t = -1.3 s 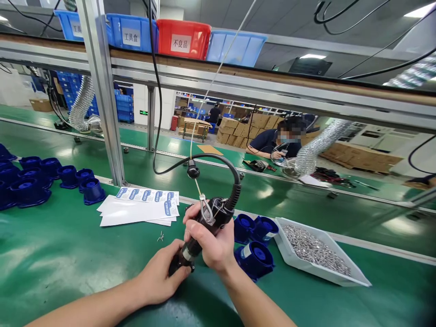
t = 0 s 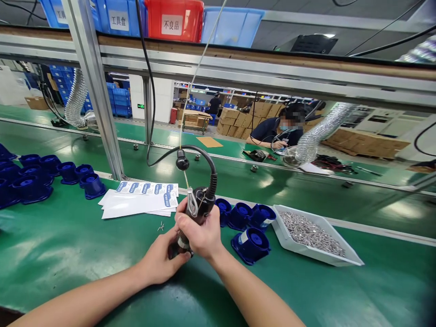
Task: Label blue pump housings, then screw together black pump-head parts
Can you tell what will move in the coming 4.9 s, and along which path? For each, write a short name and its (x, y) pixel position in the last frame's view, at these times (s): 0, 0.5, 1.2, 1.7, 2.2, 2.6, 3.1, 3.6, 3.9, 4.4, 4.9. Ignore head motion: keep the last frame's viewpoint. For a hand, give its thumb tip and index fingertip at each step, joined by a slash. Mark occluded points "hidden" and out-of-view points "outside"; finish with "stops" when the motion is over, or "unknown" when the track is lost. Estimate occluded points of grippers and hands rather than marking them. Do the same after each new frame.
black electric screwdriver: (196, 213) (204, 205) (204, 203) (200, 205) (196, 210) (214, 212) (224, 219) (216, 223) (211, 223) (209, 224) (336, 206)
black pump head: (178, 251) (181, 249) (182, 249) (182, 247) (181, 248) (184, 248) (184, 248) (185, 249) (184, 248) (181, 248) (205, 219)
bunch of black pump heads: (191, 206) (191, 206) (191, 206) (191, 206) (191, 206) (191, 206) (191, 206) (191, 206) (194, 205) (199, 204) (202, 203)
left hand: (189, 255)/(190, 244) (191, 257)/(186, 248) (191, 256)/(187, 247) (192, 257)/(189, 244) (192, 257)/(191, 245) (193, 256)/(188, 245) (192, 257)/(188, 245) (196, 259)/(188, 246) (196, 261)/(187, 246) (192, 255)/(191, 238) (205, 230)/(200, 201)
right hand: (177, 217)/(184, 221) (186, 201)/(190, 200) (190, 197)/(191, 198) (182, 204)/(186, 211) (179, 208)/(184, 216) (194, 206)/(197, 207) (203, 217)/(204, 212) (193, 228)/(202, 231) (188, 235)/(202, 234) (194, 217)/(204, 219) (317, 183)/(308, 188)

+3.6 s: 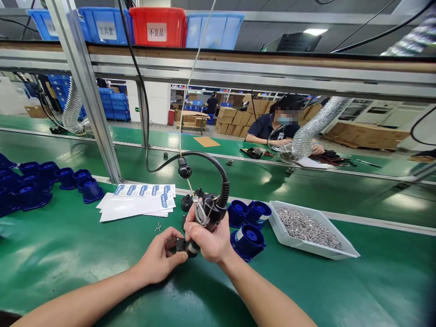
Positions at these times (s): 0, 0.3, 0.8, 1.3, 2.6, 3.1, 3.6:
black electric screwdriver: (206, 220) (201, 219) (199, 220) (314, 197) (402, 188) outside outside
black pump head: (181, 247) (180, 246) (178, 246) (202, 217) hidden hidden hidden
bunch of black pump heads: (187, 205) (193, 205) (200, 205) (206, 205) hidden hidden (230, 182)
left hand: (191, 256)/(184, 244) (191, 258)/(183, 244) (188, 253)/(187, 236) (201, 228)/(196, 200) unknown
right hand: (184, 225)/(193, 228) (179, 232)/(193, 231) (184, 214)/(194, 216) (295, 176)/(289, 181) (380, 157)/(356, 169) unknown

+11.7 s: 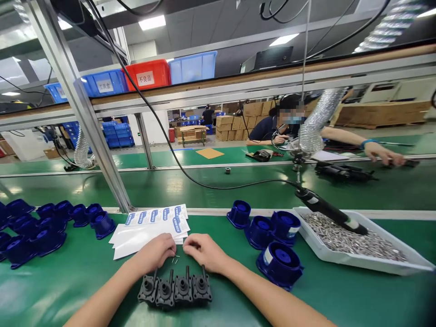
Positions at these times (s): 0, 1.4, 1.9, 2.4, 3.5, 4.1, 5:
left hand: (172, 251)/(174, 257) (188, 274)/(201, 269) (166, 254)/(172, 255) (170, 254)/(169, 256) (190, 297)/(201, 299) (196, 303)/(207, 289) (172, 251)/(174, 254)
right hand: (184, 248)/(184, 253) (212, 284)/(204, 281) unknown

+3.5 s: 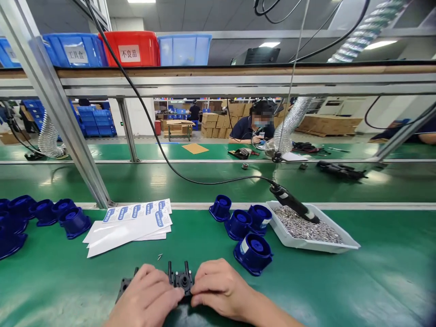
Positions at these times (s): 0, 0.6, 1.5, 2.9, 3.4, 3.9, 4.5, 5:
left hand: (172, 295)/(183, 295) (178, 299)/(189, 283) (154, 247)/(156, 251) (145, 245)/(151, 246) (164, 269)/(161, 273) (166, 279)/(165, 272) (163, 280)/(165, 273) (144, 267)/(147, 268)
right hand: (189, 307)/(190, 299) (195, 277)/(194, 274) (195, 253)/(194, 262) (270, 208)/(270, 214) unknown

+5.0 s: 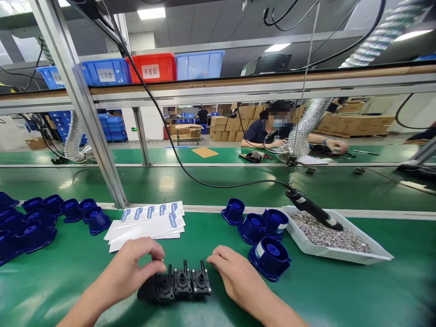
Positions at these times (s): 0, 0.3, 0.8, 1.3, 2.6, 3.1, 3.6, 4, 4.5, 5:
left hand: (163, 262)/(166, 263) (173, 286)/(186, 292) (169, 282)/(186, 265) (173, 285)/(186, 273) (159, 238)/(159, 239) (168, 258)/(171, 245) (170, 259)/(173, 252) (171, 259)/(172, 260) (153, 250)/(158, 253) (160, 275)/(163, 275)
right hand: (221, 265)/(210, 268) (198, 290)/(191, 292) (200, 286)/(189, 286) (192, 293)/(185, 283) unknown

